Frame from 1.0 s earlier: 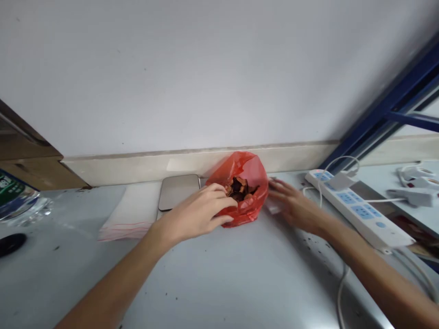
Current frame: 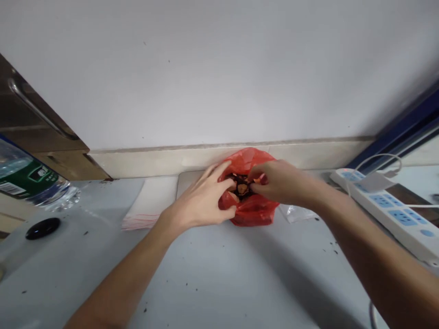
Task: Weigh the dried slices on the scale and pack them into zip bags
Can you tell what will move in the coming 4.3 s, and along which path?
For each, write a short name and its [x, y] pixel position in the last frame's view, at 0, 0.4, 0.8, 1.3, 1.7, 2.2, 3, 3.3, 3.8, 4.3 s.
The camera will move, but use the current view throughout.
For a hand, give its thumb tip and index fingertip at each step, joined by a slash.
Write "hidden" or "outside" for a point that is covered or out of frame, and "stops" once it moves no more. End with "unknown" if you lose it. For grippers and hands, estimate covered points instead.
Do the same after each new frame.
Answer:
handful of dark dried slices: hidden hidden hidden hidden hidden [251, 179] [205, 159] [193, 183] [195, 191] [195, 191]
left hand: [230, 206]/[232, 205] [243, 209]/[234, 215] [240, 213]/[233, 219] [237, 212]/[231, 218] [237, 213]/[230, 219] [232, 203]/[229, 211] [180, 193]/[181, 188] [178, 198]/[181, 191] [168, 197]/[170, 191] [152, 217]/[158, 211]
right hand: [256, 188]/[254, 192] [248, 156]/[238, 152] [238, 200]/[233, 185] unknown

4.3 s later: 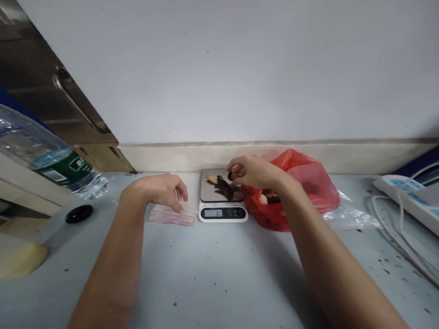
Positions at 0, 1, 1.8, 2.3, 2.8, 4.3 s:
clear zip bag: [176, 196] [177, 190] [208, 174] [190, 175] [194, 183] [182, 179]
handful of dark dried slices: [222, 186] [222, 186] [222, 186] [222, 186] [223, 183] [174, 194]
left hand: [179, 211]/[183, 205] [188, 166]/[186, 160] [223, 206]/[216, 142] [198, 190]/[192, 156] [200, 198]/[196, 163] [202, 178]/[196, 154]
right hand: [238, 182]/[225, 177] [205, 175]/[193, 173] [203, 169]/[204, 165] [224, 156]/[226, 163] [226, 194]/[221, 179] [217, 188]/[206, 190]

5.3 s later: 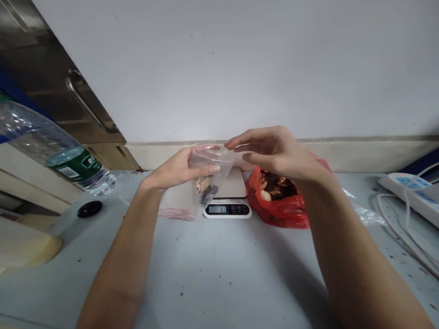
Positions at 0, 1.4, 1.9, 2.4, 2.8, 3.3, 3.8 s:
clear zip bag: [209, 175] [230, 172] [230, 180] [226, 176] [225, 175] [220, 171] [314, 136]
handful of dark dried slices: [206, 189] [234, 188] [230, 192] [225, 190] [219, 190] [209, 186] [312, 138]
left hand: [226, 168]/[226, 151] [217, 152]/[212, 154] [228, 156]/[223, 164] [217, 153]/[207, 161] [211, 152]/[203, 159] [212, 146]/[208, 154] [300, 165]/[311, 167]
right hand: [237, 161]/[227, 158] [227, 153]/[252, 156] [221, 158]/[227, 166] [234, 156]/[244, 163] [243, 155]/[254, 162] [240, 163]/[252, 166] [346, 125]/[319, 121]

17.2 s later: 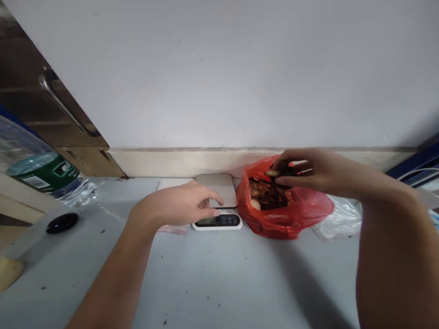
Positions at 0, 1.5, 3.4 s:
handful of brown dried slices: [281, 171] [219, 187] [221, 192]
left hand: [216, 211]/[217, 208] [207, 218]/[209, 174] [202, 216]/[205, 177]
right hand: [274, 179]/[272, 175] [219, 188]/[216, 188] unknown

